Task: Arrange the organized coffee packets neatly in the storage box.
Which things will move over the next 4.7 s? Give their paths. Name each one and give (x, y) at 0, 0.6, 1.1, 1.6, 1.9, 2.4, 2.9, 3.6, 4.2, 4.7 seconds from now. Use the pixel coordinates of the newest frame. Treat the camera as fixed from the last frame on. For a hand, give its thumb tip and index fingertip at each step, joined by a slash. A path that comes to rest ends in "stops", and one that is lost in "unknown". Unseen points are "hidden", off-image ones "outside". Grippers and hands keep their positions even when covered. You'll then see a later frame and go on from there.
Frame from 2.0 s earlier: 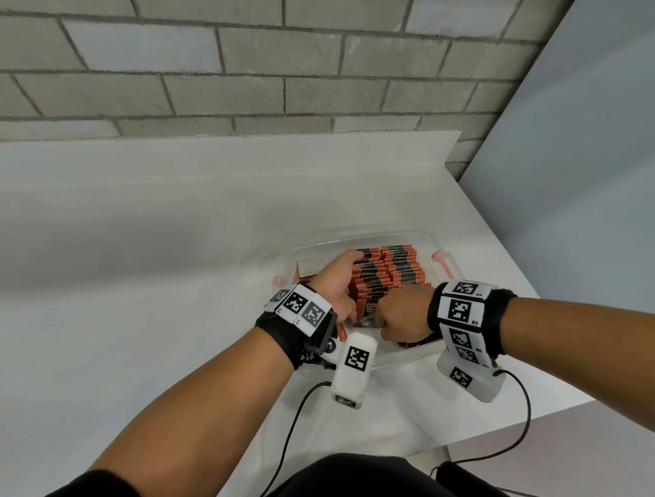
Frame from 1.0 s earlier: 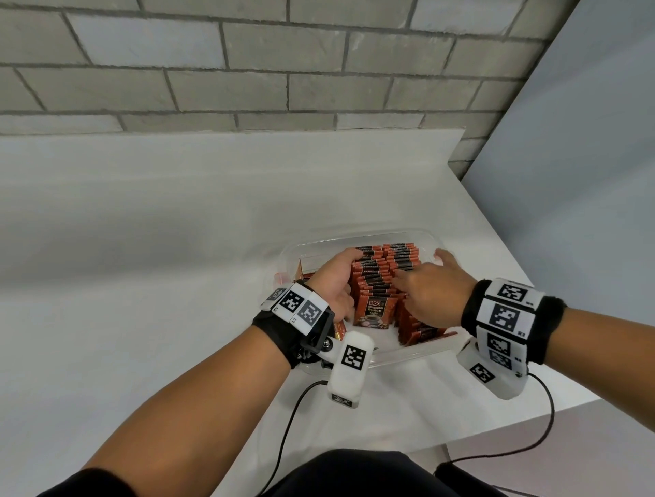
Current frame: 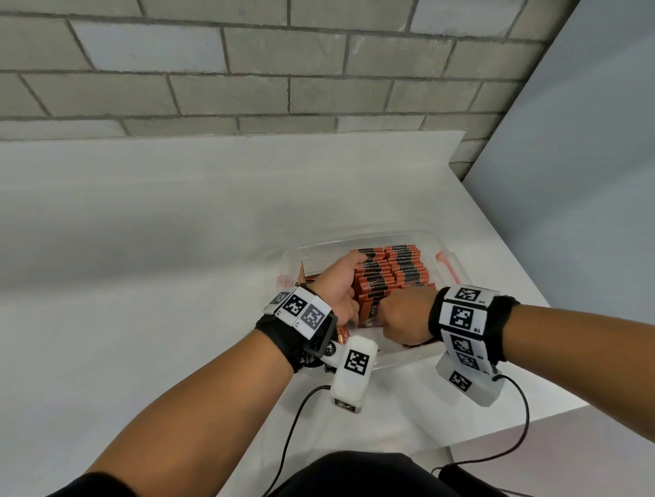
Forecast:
bunch of orange coffee packets: hidden hidden (322, 324) (322, 324) (303, 313) (300, 310) (298, 309) (308, 302) (343, 280) (364, 229)
orange and black coffee packet: (369, 312) (371, 312) (374, 313) hidden hidden hidden hidden hidden hidden (383, 314)
left hand: (371, 259)/(381, 276) (372, 261)/(379, 281) (361, 256)/(367, 275) (276, 271)/(276, 270) (287, 287)/(283, 274) (288, 282)/(284, 272) (288, 281)/(283, 272) (287, 281)/(283, 272) (268, 269)/(269, 269) (302, 215)/(306, 219)
right hand: (383, 324)/(397, 333) (387, 321)/(392, 328) (384, 308)/(383, 316) (335, 318)/(346, 323) (322, 326)/(328, 316) (321, 321)/(337, 298) (309, 301)/(318, 297) (320, 299)/(327, 272) (351, 276)/(352, 255) (364, 229)/(365, 203)

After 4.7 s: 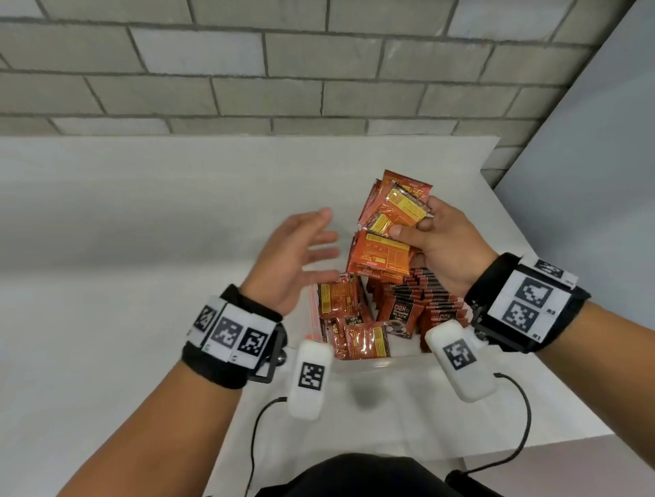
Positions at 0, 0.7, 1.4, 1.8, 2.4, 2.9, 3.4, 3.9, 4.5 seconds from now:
bunch of orange coffee packets: (389, 227) (450, 221) (397, 266) (390, 259) (393, 251) (408, 257) (415, 260) stops
left hand: (329, 213)/(332, 217) (371, 258)/(379, 249) (388, 252)/(397, 249) (382, 251)/(389, 245) (389, 258)/(384, 241) (390, 268)/(388, 243) (382, 269)/(389, 233) (379, 257)/(384, 245) (381, 250)/(388, 247)
right hand: (389, 230)/(391, 205) (434, 223)/(429, 205) (392, 261)/(399, 222) (410, 255)/(411, 235) (399, 253)/(394, 247) (417, 256)/(413, 245) (423, 257)/(421, 244) (424, 253)/(415, 242) (408, 260)/(401, 242)

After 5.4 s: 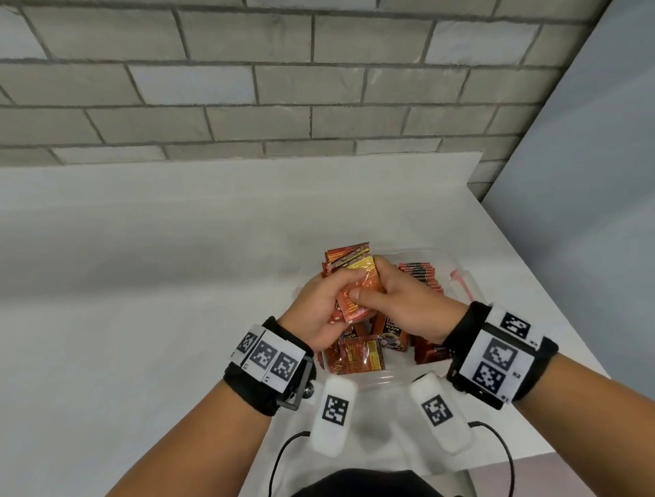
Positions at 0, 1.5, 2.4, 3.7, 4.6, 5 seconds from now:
bunch of orange coffee packets: (353, 280) (273, 300) (280, 305) (342, 276) (321, 272) (320, 275)
orange and black coffee packet: hidden hidden hidden (367, 283) (389, 327) (389, 323)
left hand: (368, 272)/(380, 267) (293, 291)/(288, 277) (299, 300)/(295, 283) (370, 275)/(367, 244) (336, 255)/(336, 241) (335, 258)/(337, 245)
right hand: (346, 291)/(341, 269) (366, 309)/(380, 344) (335, 322)/(357, 339) (375, 308)/(374, 291) (406, 327)/(402, 327) (411, 323)/(412, 323)

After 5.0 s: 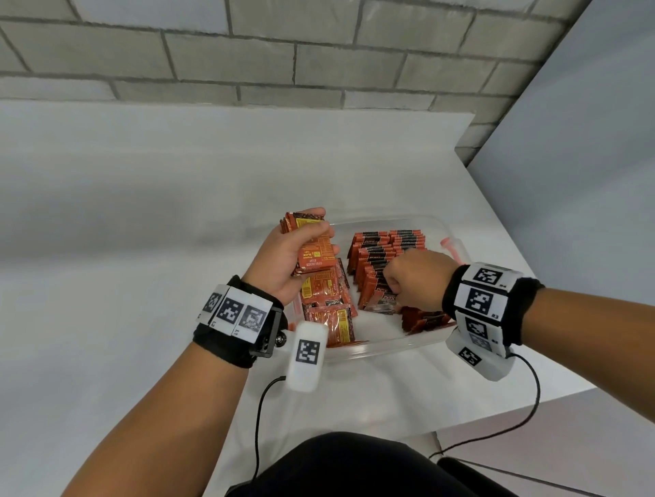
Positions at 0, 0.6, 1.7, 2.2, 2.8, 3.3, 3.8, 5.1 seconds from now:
bunch of orange coffee packets: (311, 243) (310, 245) (326, 253) (331, 255) (308, 242) (308, 242) (309, 244) (347, 267)
orange and black coffee packet: hidden hidden (345, 255) (361, 237) (380, 294) (379, 301) (376, 296) (388, 305)
left hand: (328, 224)/(329, 210) (325, 225)/(326, 212) (350, 247)/(355, 226) (352, 226)/(356, 228) (328, 226)/(325, 213) (326, 225)/(326, 212) (326, 226)/(326, 213) (374, 254)/(374, 231)
right hand: (402, 293)/(403, 293) (400, 288)/(400, 289) (369, 239)/(369, 222) (368, 254)/(380, 245) (389, 287)/(391, 275) (394, 304)/(403, 299) (396, 288)/(403, 291) (372, 250)/(363, 223)

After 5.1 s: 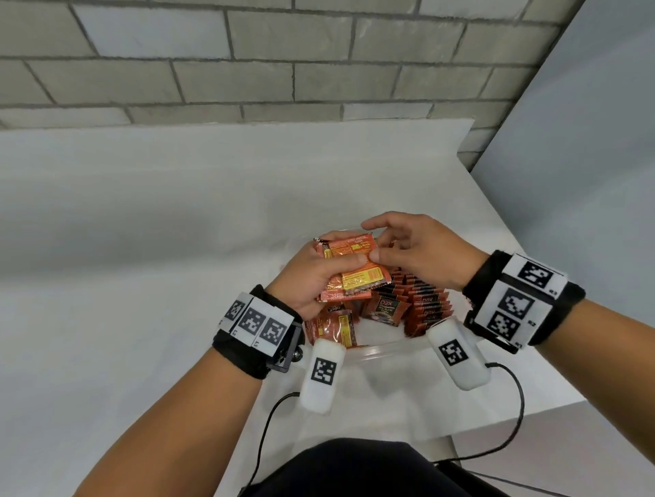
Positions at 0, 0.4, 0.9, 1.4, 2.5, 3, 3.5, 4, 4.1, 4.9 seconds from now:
bunch of orange coffee packets: (343, 272) (335, 273) (336, 267) (326, 267) (311, 264) (312, 263) (313, 263) (326, 274) (323, 276) (329, 270)
orange and black coffee packet: (358, 264) (368, 255) (367, 253) (360, 244) (372, 310) (370, 309) (375, 314) (384, 313) stops
left hand: (368, 259)/(369, 236) (347, 235)/(355, 233) (361, 256)/(357, 225) (345, 255)/(341, 226) (320, 240)/(324, 227) (320, 240)/(324, 227) (313, 245)/(324, 230) (356, 258)/(360, 237) (356, 241)/(361, 236) (359, 259)/(352, 231)
right hand: (367, 255)/(357, 229) (378, 261)/(383, 252) (374, 262)/(381, 243) (376, 244)/(378, 240) (393, 298)/(395, 302) (391, 300)/(390, 298) (372, 292)/(386, 286) (363, 260)/(354, 231) (367, 259)/(365, 239) (378, 264)/(370, 255)

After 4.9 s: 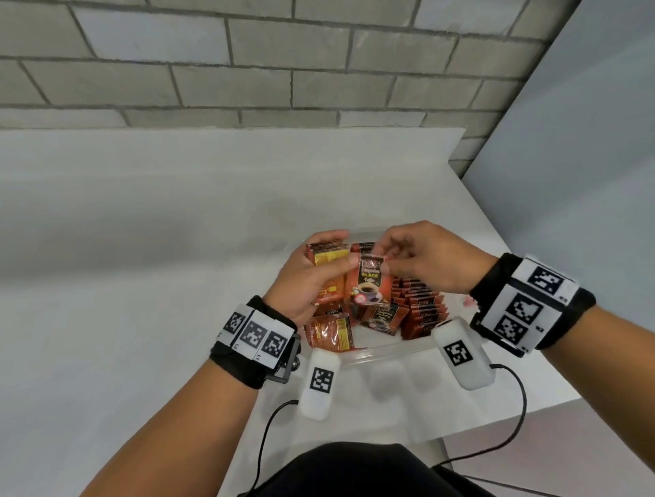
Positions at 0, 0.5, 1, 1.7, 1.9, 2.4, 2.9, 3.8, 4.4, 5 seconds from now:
bunch of orange coffee packets: (329, 273) (313, 267) (315, 268) (321, 277) (327, 279) (326, 262) (335, 270) (320, 267) stops
orange and black coffee packet: (368, 281) (378, 315) (377, 315) (384, 318) (387, 317) (387, 317) (387, 317) hidden hidden hidden
orange and black coffee packet: hidden hidden hidden hidden (354, 284) (350, 271) (370, 269) (381, 313) (382, 317) (381, 321)
left hand: (359, 262)/(351, 235) (333, 256)/(331, 233) (334, 256)/(332, 234) (326, 266)/(335, 244) (356, 274)/(355, 248) (357, 256)/(355, 240) (367, 257)/(362, 238) (337, 241)/(336, 234) stops
right hand: (377, 267)/(369, 258) (391, 316)/(397, 311) (392, 307)/(398, 306) (379, 298)/(394, 288) (368, 266)/(364, 246) (374, 285)/(382, 277) (378, 257)/(364, 233) (390, 311)/(400, 311) (396, 312)/(397, 308) (396, 317)/(407, 315)

